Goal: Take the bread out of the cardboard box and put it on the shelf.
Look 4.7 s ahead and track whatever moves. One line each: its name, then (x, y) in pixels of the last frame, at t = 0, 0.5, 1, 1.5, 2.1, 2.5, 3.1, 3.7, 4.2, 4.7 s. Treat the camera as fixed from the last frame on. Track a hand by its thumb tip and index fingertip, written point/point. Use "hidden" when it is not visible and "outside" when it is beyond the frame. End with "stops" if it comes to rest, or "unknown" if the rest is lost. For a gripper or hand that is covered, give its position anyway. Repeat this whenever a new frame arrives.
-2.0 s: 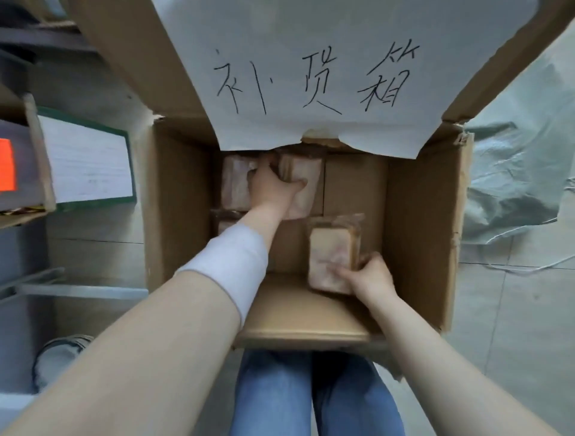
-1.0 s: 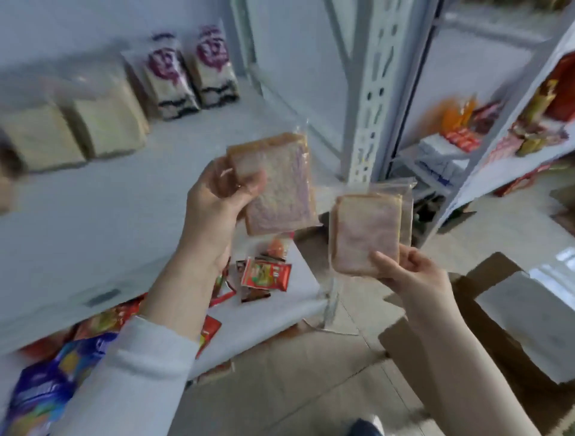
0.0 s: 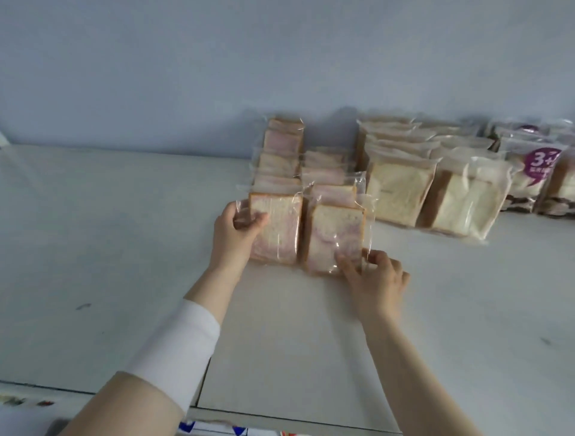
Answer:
wrapped purple swirl bread: (274, 227) (275, 202) stops
wrapped purple swirl bread: (336, 238) (338, 218) stops
wrapped purple swirl bread: outside outside outside outside outside outside outside outside (268, 319) (269, 243)
wrapped purple swirl bread: outside outside outside outside outside outside outside outside (453, 362) (331, 249)
left hand: (266, 214)/(255, 206) (283, 224)/(253, 196) outside outside outside outside outside outside (253, 310)/(238, 286) (262, 237)/(233, 212)
right hand: (339, 252)/(362, 252) (376, 279)/(416, 265) outside outside outside outside outside outside (420, 343)/(431, 329) (341, 263)/(379, 207)

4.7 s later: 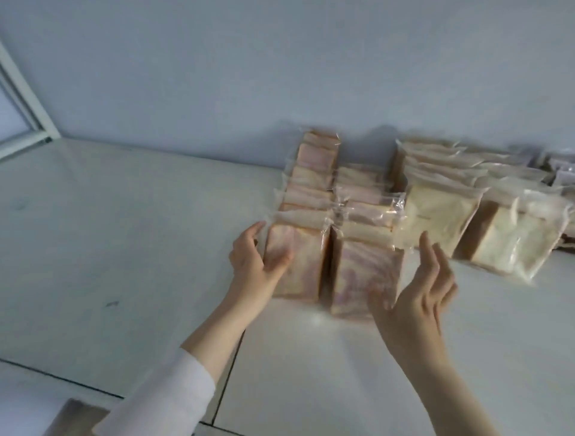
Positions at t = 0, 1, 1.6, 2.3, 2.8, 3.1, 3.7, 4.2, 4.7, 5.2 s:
wrapped purple swirl bread: (296, 261) (289, 244) (293, 231) (291, 229) (298, 212) (301, 211) (306, 204) stops
wrapped purple swirl bread: (366, 279) (323, 253) (323, 253) (323, 253) (323, 253) (323, 253) (323, 253) (353, 295) (372, 261) (374, 252)
left hand: (290, 253)/(262, 225) (294, 162)/(285, 148) (294, 147)/(291, 141) (312, 148)/(310, 144) (284, 151)/(318, 161) (281, 150)/(307, 156) (274, 167)/(291, 161) (264, 153)/(270, 144) (379, 140)/(366, 155) (391, 160)/(364, 165)
right hand: (371, 291)/(418, 237) (291, 277)/(305, 211) (307, 257)/(310, 203) (299, 238)/(300, 186) (313, 204)/(314, 160) (322, 209)/(307, 152) (308, 213)/(313, 150) (353, 324)/(425, 266) (360, 285)/(400, 240) (361, 278)/(403, 236)

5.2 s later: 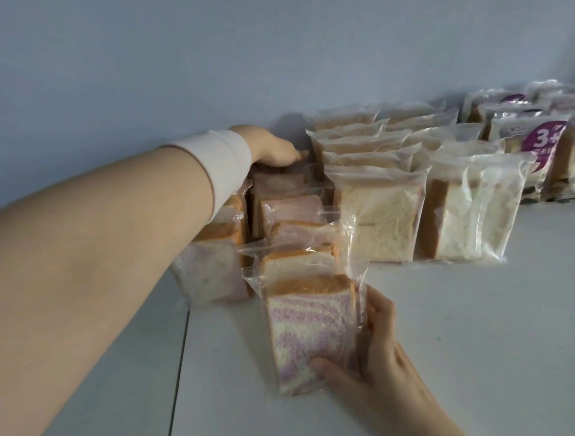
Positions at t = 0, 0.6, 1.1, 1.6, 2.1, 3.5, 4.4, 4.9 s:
wrapped purple swirl bread: (299, 264) (299, 264) (281, 217) (283, 211) (284, 201) hidden hidden hidden
wrapped purple swirl bread: (214, 268) (214, 268) (214, 268) (214, 268) (205, 261) (218, 246) (214, 248) (214, 248)
wrapped purple swirl bread: (312, 334) (312, 326) (292, 272) (293, 263) (293, 250) (287, 238) (290, 255) (290, 255)
wrapped white bread: (474, 214) (474, 214) (474, 214) (474, 214) (474, 214) (474, 214) (474, 214) (495, 205)
left hand: (310, 156)/(282, 166) (294, 189)/(289, 149) (293, 163)/(298, 130) (297, 169)/(300, 155) (189, 258)/(106, 235) (209, 210)/(183, 183) (195, 201)/(173, 172) (373, 217)/(374, 145)
right hand: (310, 363)/(348, 280) (308, 354)/(343, 281) (294, 292)/(324, 240) (288, 282)/(323, 230) (288, 279)/(334, 220) (275, 250)/(321, 205) (293, 260)/(334, 195) (401, 253)/(436, 171)

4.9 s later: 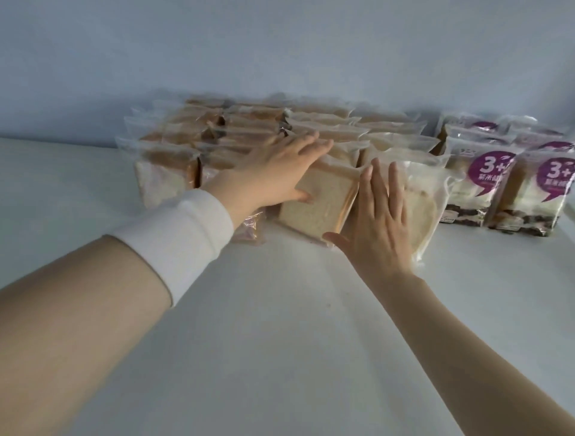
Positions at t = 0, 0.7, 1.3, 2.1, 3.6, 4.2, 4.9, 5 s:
wrapped white bread: (321, 200) (315, 191) (310, 190) (324, 192) stops
wrapped white bread: (418, 211) (403, 221) (403, 221) (396, 207) (411, 216) stops
purple 3+2 bread pack: (476, 184) (476, 184) (476, 184) (476, 184) (466, 186) (440, 183) (455, 182) (454, 180)
purple 3+2 bread pack: (537, 193) (537, 193) (537, 193) (537, 193) (534, 194) (509, 185) (513, 183) (515, 183)
left hand: (313, 197)/(329, 135) (315, 186)/(332, 133) (313, 184)/(332, 134) (398, 195)/(402, 138) (476, 197)/(501, 117) (461, 193)/(486, 126) (486, 191)/(504, 102) (481, 202)/(486, 112)
right hand: (327, 232)/(370, 167) (316, 203)/(362, 164) (318, 217)/(352, 171) (388, 232)/(426, 194) (513, 211)/(535, 174) (490, 200)/(531, 159) (479, 205)/(555, 170) (482, 206)/(557, 175)

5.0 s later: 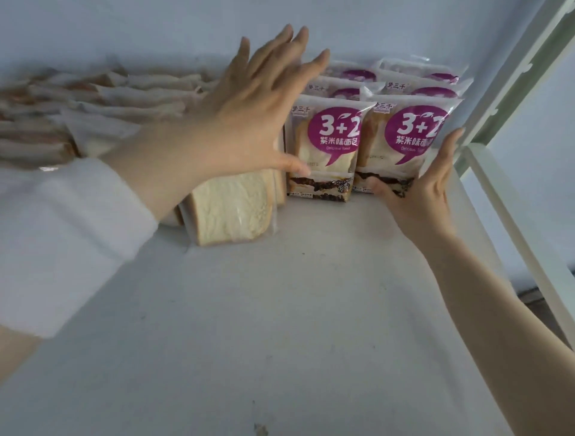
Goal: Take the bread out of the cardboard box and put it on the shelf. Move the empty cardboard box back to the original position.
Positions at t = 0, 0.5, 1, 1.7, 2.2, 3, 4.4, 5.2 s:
wrapped white bread: (232, 205) (233, 196) (237, 181) (241, 205) (241, 205) (241, 205) hidden hidden
purple 3+2 bread pack: (327, 149) (327, 149) (327, 149) (327, 149) (328, 152) (288, 196) hidden hidden
purple 3+2 bread pack: (402, 146) (402, 146) (402, 146) (403, 145) (401, 147) (388, 203) hidden hidden
left hand: (312, 178)/(321, 50) (219, 229)/(221, 123) (204, 206)/(225, 114) (340, 178)/(365, 51) (338, 157)/(342, 70) (384, 386)/(420, 297) outside outside
right hand: (366, 177)/(455, 131) (248, 235)/(292, 181) (237, 208)/(281, 176) (368, 173)/(442, 128) (373, 160)/(431, 118) (441, 435)/(556, 384) outside outside

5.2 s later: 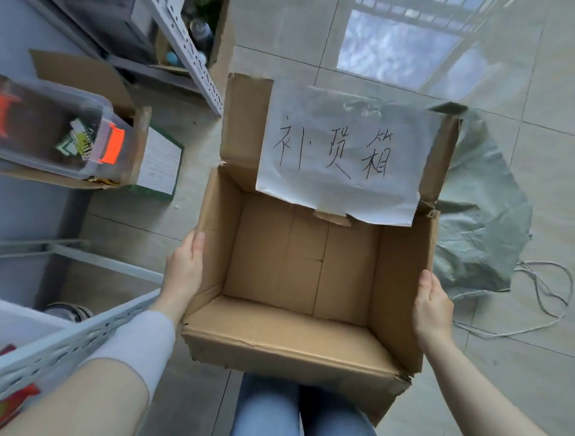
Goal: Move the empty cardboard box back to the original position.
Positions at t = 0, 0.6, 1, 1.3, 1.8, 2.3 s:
cardboard box with paper label: (310, 270) outside outside outside outside outside
left hand: (198, 233)/(197, 229) outside outside unknown
right hand: (426, 272)/(421, 269) outside/(392, 387) outside outside unknown

